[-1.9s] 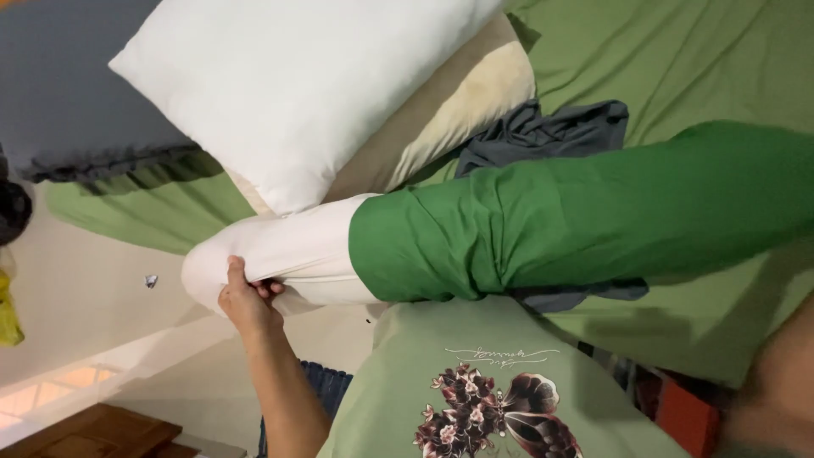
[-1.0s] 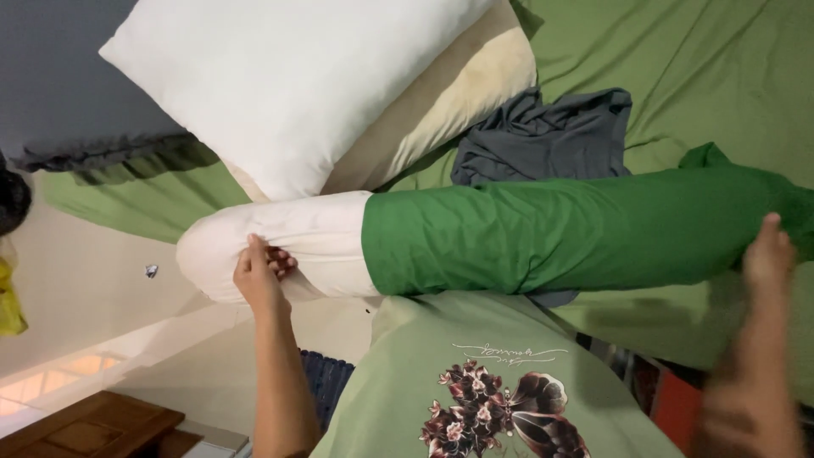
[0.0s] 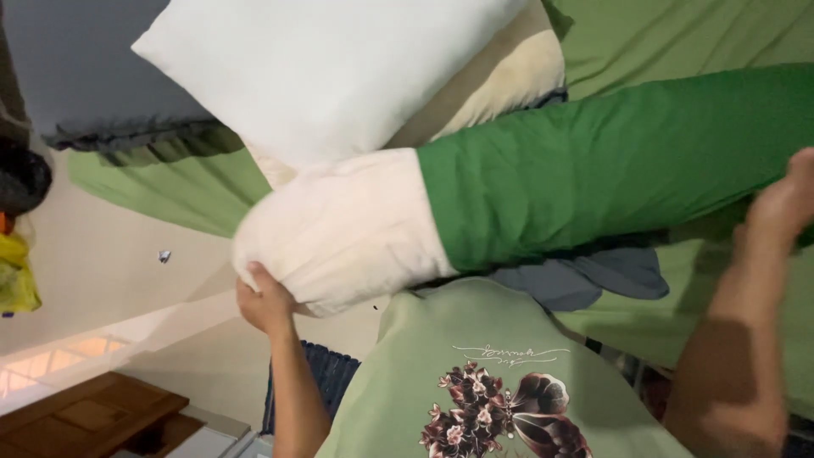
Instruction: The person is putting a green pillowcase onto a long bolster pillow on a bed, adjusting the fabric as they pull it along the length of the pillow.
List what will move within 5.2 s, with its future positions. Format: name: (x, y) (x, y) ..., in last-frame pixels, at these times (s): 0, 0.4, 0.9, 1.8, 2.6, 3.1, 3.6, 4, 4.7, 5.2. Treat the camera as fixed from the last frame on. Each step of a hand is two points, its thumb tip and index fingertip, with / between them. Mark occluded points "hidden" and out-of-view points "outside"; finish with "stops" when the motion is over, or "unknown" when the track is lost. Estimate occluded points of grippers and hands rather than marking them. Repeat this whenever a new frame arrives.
long cream bolster pillow: (362, 229) (390, 230) (391, 227) (390, 233) (407, 244) (403, 215) (398, 215) (401, 216) (397, 253) (369, 240)
green pillowcase: (610, 165) (626, 160) (638, 161) (640, 156) (660, 179) (659, 151) (652, 150) (652, 148) (659, 135) (644, 135)
left hand: (250, 263)/(252, 266) (322, 246)/(299, 247) (456, 225)/(436, 196) (452, 233)/(438, 224) (457, 279)/(451, 277) (453, 244)/(444, 226) (444, 270)/(462, 216) (445, 263)/(465, 222) (429, 235)/(447, 189) (407, 231)/(414, 203)
right hand: (800, 157)/(785, 165) (667, 199)/(689, 194) (544, 243)/(547, 255) (578, 207)/(587, 214) (547, 146)/(556, 149) (510, 263)/(524, 259) (515, 248)/(517, 256) (540, 241)/(543, 244) (650, 184)/(647, 192) (577, 189)/(590, 183)

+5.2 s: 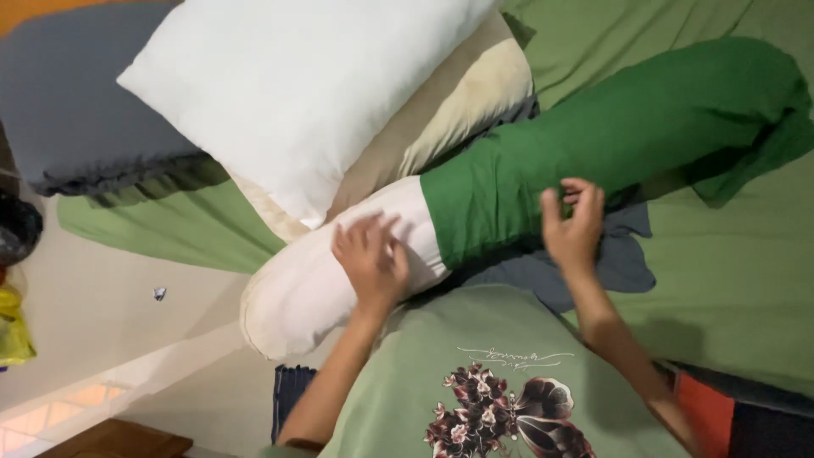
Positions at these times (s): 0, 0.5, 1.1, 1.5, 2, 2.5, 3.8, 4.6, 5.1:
long cream bolster pillow: (356, 258) (349, 251) (350, 247) (350, 248) (350, 252) (351, 259) (352, 266) (354, 274) (356, 290)
green pillowcase: (610, 134) (605, 118) (595, 109) (601, 151) (605, 167) (604, 168) (610, 178) (614, 205) (630, 227)
left hand: (393, 246)/(397, 218) (417, 235)/(411, 210) (408, 216)/(401, 193) (392, 207)/(395, 193) (415, 198)/(398, 196) (412, 201)/(400, 219) (413, 218)/(400, 231) (427, 256)/(407, 272) (380, 238)/(367, 256)
right hand: (554, 190)/(566, 184) (518, 210)/(545, 190) (554, 198)/(554, 204) (537, 208)/(540, 225) (542, 169)/(555, 164) (667, 121)/(679, 108) (462, 184)/(464, 170) (745, 164)/(750, 160) (785, 222)/(779, 219)

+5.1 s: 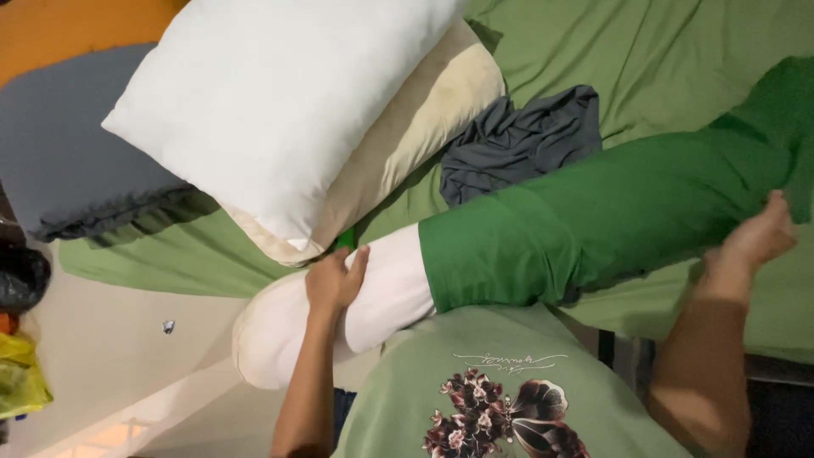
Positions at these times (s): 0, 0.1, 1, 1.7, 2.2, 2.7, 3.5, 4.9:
long cream bolster pillow: (350, 303) (342, 304) (346, 278) (350, 279) (346, 291) (338, 291) (336, 285) (319, 268)
green pillowcase: (617, 212) (615, 219) (597, 207) (598, 209) (617, 234) (609, 223) (596, 205) (579, 187)
left hand: (367, 249)/(358, 268) (353, 261)/(339, 287) (343, 255)/(337, 260) (408, 216)/(389, 225) (412, 250)/(391, 278) (380, 261)/(358, 289) (221, 304)/(219, 325) (238, 351)/(254, 357)
right hand: (768, 192)/(762, 189) outside (796, 227)/(787, 218) (591, 166)/(601, 159) (728, 184)/(737, 185) unknown

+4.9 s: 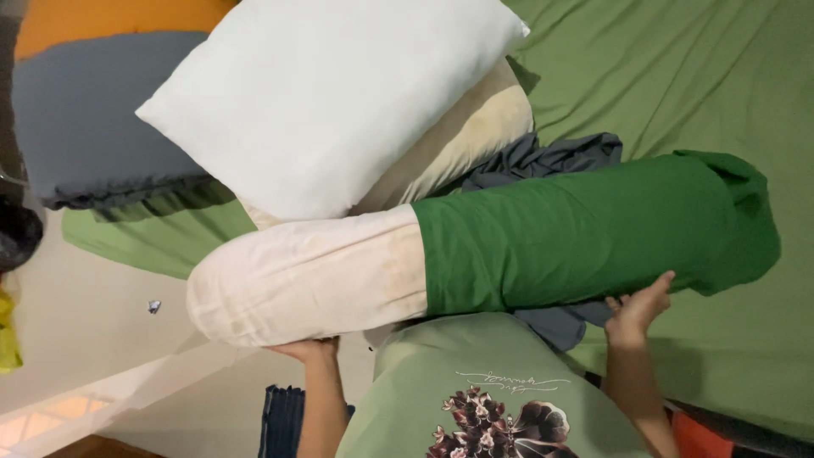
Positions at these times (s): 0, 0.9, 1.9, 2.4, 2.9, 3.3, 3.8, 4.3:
long cream bolster pillow: (331, 276) (331, 270) (332, 273) (327, 310) (351, 299) (360, 309) (354, 309) (329, 286)
green pillowcase: (595, 233) (595, 236) (592, 230) (580, 261) (585, 251) (590, 242) stops
white pillow: (328, 92) (330, 68) (333, 100) stops
left hand: (238, 348)/(249, 355) (271, 152)/(208, 153) (411, 214)/(384, 216) (407, 276)/(385, 271) (425, 315)/(406, 314) (399, 231)/(387, 226) (404, 234)/(396, 252) (406, 264)/(376, 283)
right hand: (673, 277)/(659, 281) (672, 271)/(661, 262) (704, 267)/(712, 272) (758, 207)/(769, 219) unknown

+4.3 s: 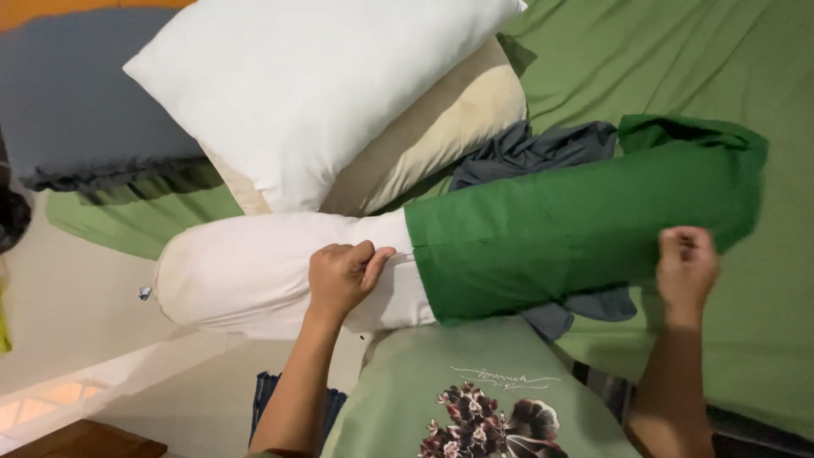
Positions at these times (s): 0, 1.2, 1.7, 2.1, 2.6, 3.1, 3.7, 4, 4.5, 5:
long cream bolster pillow: (312, 274) (320, 275) (321, 275) (321, 263) (314, 259) (317, 273) (319, 275) (316, 283) (306, 308) (296, 292)
green pillowcase: (582, 232) (589, 229) (580, 231) (580, 212) (571, 199) (571, 222) (575, 221) (569, 230) (565, 237) (553, 220)
left hand: (392, 252)/(361, 272) (367, 256)/(345, 267) (280, 315)/(239, 342) (274, 290)/(301, 297) (242, 294)/(257, 304) (258, 305)/(275, 313) (256, 306)/(243, 356) (338, 228)/(332, 217) (365, 258)/(341, 273) (375, 302)/(344, 301)
right hand: (680, 227)/(680, 231) (793, 171)/(767, 162) (693, 294)/(688, 291) (607, 261)/(587, 280) (656, 221)/(643, 241) (696, 239)/(683, 248) (703, 238)/(727, 247) (698, 168)/(715, 154) (701, 181)/(716, 189) (701, 218)/(696, 227)

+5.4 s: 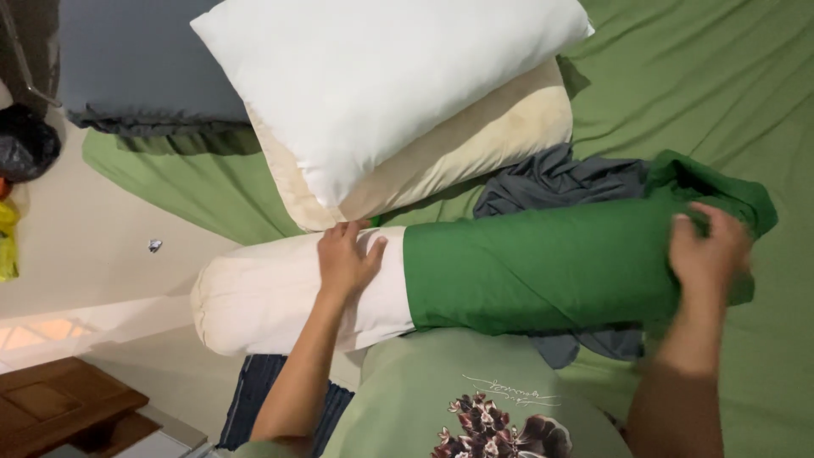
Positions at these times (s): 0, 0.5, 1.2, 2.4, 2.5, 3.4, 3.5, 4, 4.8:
long cream bolster pillow: (318, 290) (319, 286) (319, 291) (326, 260) (328, 259) (335, 270) (337, 270) (338, 272) (328, 251)
green pillowcase: (579, 267) (576, 263) (579, 268) (575, 234) (574, 233) (588, 236) (584, 235) (574, 228) (572, 200)
left hand: (382, 240)/(370, 230) (385, 230)/(380, 225) (387, 232)/(372, 238) (367, 237)/(358, 236) (369, 220)/(358, 208) (388, 248)/(364, 259) (380, 239)/(358, 255) (281, 318)/(296, 349) (289, 281)/(319, 295)
right hand: (692, 220)/(706, 210) (662, 215)/(668, 210) (668, 225)/(675, 229) (699, 244)/(706, 245) (690, 215)/(702, 206) (757, 194)/(755, 202) (731, 188)/(734, 195) (605, 285)/(584, 288) (593, 250)/(570, 267)

